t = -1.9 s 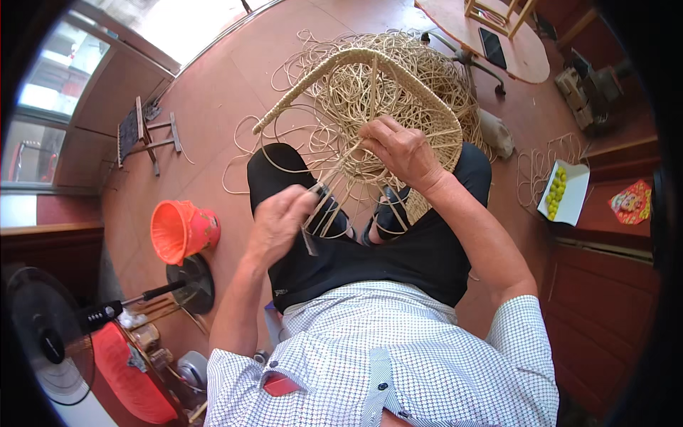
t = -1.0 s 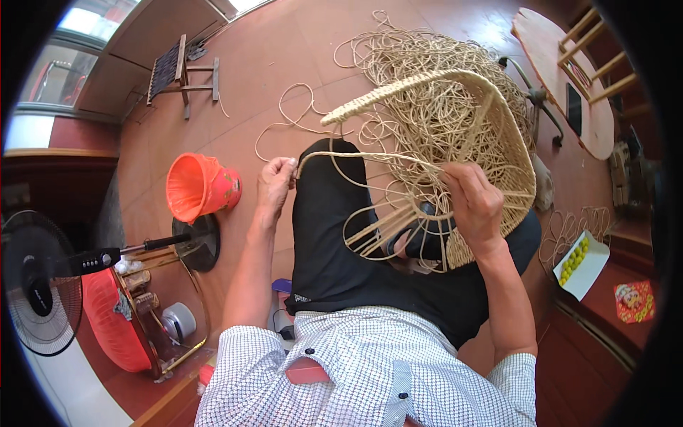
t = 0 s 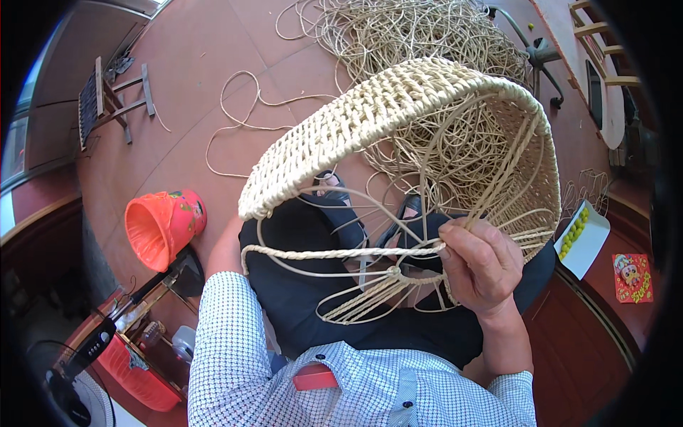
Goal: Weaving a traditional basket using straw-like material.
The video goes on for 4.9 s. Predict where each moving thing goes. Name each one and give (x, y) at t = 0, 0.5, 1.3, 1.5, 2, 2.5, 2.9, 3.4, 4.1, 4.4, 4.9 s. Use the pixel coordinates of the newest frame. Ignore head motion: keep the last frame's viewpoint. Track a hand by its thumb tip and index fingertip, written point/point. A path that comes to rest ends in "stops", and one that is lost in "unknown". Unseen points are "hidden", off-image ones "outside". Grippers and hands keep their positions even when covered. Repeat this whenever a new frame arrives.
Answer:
partly woven straw basket on a wire frame: (416, 181) (418, 186) (429, 193) stops
long strand of straw cord: (235, 120) (253, 86) (277, 310) (396, 313) (363, 241) (436, 342) (378, 292) (381, 242) (358, 348) (333, 363) (278, 373)
left hand: (331, 144)/(336, 135) (229, 92)/(229, 84) (394, 321)/(412, 318) (301, 286)/(301, 277) (143, 231)/(153, 235) (379, 341)/(396, 298) (193, 241)/(205, 241) (131, 250)/(139, 256) (401, 371)/(407, 334) (242, 331)/(277, 318) (141, 293)/(147, 252)
right hand: (438, 239)/(444, 227) (432, 230)/(437, 218) (454, 290)/(432, 293) (526, 247)/(506, 262) (605, 213)/(598, 215) (494, 317)/(471, 318) (560, 249)/(546, 256) (588, 230)/(579, 227) (413, 311)/(406, 301) (380, 322)/(370, 315) (417, 282)/(415, 281)

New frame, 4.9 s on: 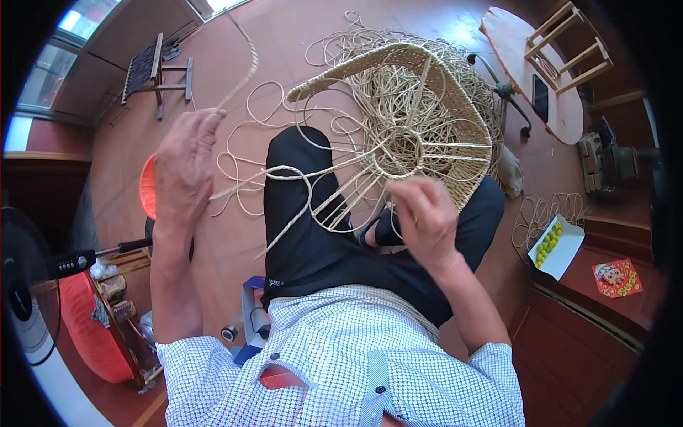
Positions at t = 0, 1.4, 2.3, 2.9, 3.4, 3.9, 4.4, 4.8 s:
long strand of straw cord: (288, 176) (283, 249) (379, 122) (400, 131) (396, 147) (396, 152) (397, 131) hidden
left hand: (210, 116)/(217, 111) (358, 159)/(363, 152) (363, 115)/(359, 116) (388, 129)/(387, 123) (393, 131)/(394, 124) stops
right hand: (393, 199)/(390, 187) (409, 146)/(399, 145) (429, 142)/(412, 143) (428, 154)/(412, 158) (419, 161)/(408, 161) (414, 162)/(406, 158) (398, 80)/(401, 79) (403, 83)/(403, 82)

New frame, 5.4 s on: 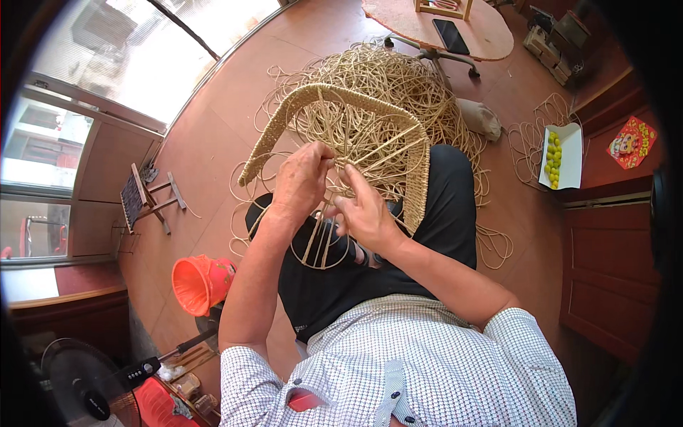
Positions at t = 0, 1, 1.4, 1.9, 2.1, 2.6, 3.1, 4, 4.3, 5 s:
left hand: (329, 159)/(326, 155) (329, 164)/(327, 161) (318, 176)/(320, 161) (342, 206)/(347, 191) (336, 208)/(342, 196) (296, 145)/(298, 133) (335, 195)/(327, 180) (352, 198)/(362, 199) (325, 194)/(347, 195) (351, 199)/(336, 177)
right hand: (340, 198)/(342, 174) (340, 185)/(327, 182) (343, 191)/(333, 195) (362, 206)/(358, 205) (359, 172)/(351, 158) (336, 167)/(337, 161) (344, 165)/(337, 159) (352, 168)/(337, 164) (343, 174)/(338, 169) (350, 168)/(339, 161)

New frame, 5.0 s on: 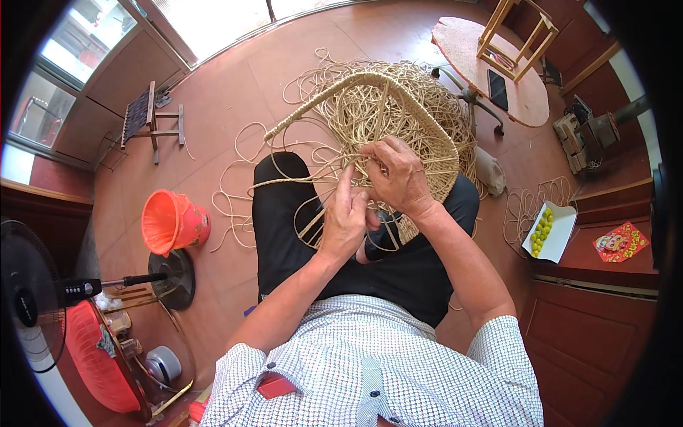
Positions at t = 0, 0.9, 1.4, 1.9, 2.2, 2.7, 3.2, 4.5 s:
left hand: (363, 189)/(353, 165) (365, 190)/(359, 213) (369, 196)/(359, 212) (366, 196)/(358, 212) (363, 195)/(354, 213) (290, 153)/(281, 164) (343, 189)/(336, 173) (358, 178)/(350, 193)
right hand: (372, 160)/(366, 151) (363, 163)/(367, 156) (357, 152)/(364, 151) (362, 153)/(367, 148) (369, 160)/(367, 151) (365, 159)/(366, 152) (362, 160)/(367, 155) (369, 157)/(365, 153)

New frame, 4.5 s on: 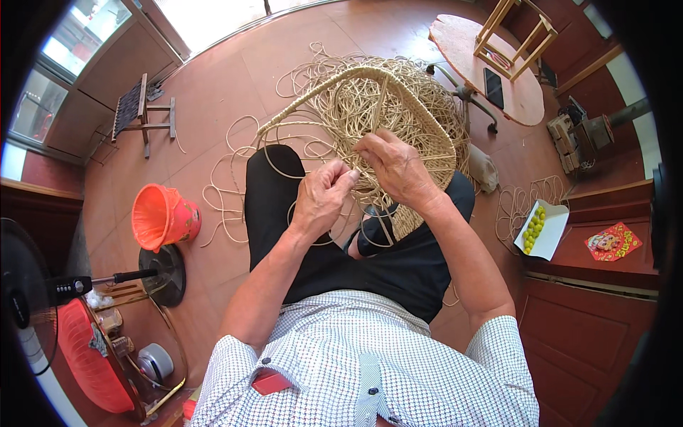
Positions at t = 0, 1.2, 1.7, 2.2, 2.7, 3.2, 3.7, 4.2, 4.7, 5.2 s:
long strand of straw cord: hidden (217, 241) (312, 209) (245, 209) (226, 220) (251, 201) (239, 210) hidden hidden hidden
left hand: (354, 173)/(345, 187) (157, 302)/(147, 305) (310, 222)/(304, 211) (208, 240)/(204, 239) (207, 223)/(204, 218) (223, 223)/(218, 221) (191, 191)/(195, 177) (343, 143)/(336, 137) (347, 109)/(337, 104) (363, 82)/(353, 74)

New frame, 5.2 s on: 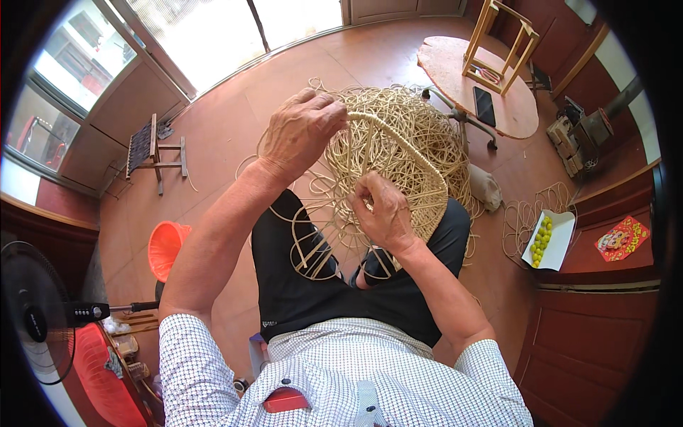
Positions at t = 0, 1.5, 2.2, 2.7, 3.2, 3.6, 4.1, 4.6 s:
left hand: (348, 125)/(338, 118) (349, 120)/(345, 115) (342, 175)/(339, 171) (340, 218)/(337, 213) (353, 200)/(343, 197) (364, 205)/(353, 200) (341, 194)/(333, 177) (345, 248)/(361, 219)
right hand: (356, 193)/(363, 191) (401, 201)/(405, 200) (360, 183)/(375, 167) (357, 222)/(372, 214) (366, 240)/(380, 232) (368, 237)/(379, 222) (373, 237)/(375, 228) (368, 239)/(372, 231)

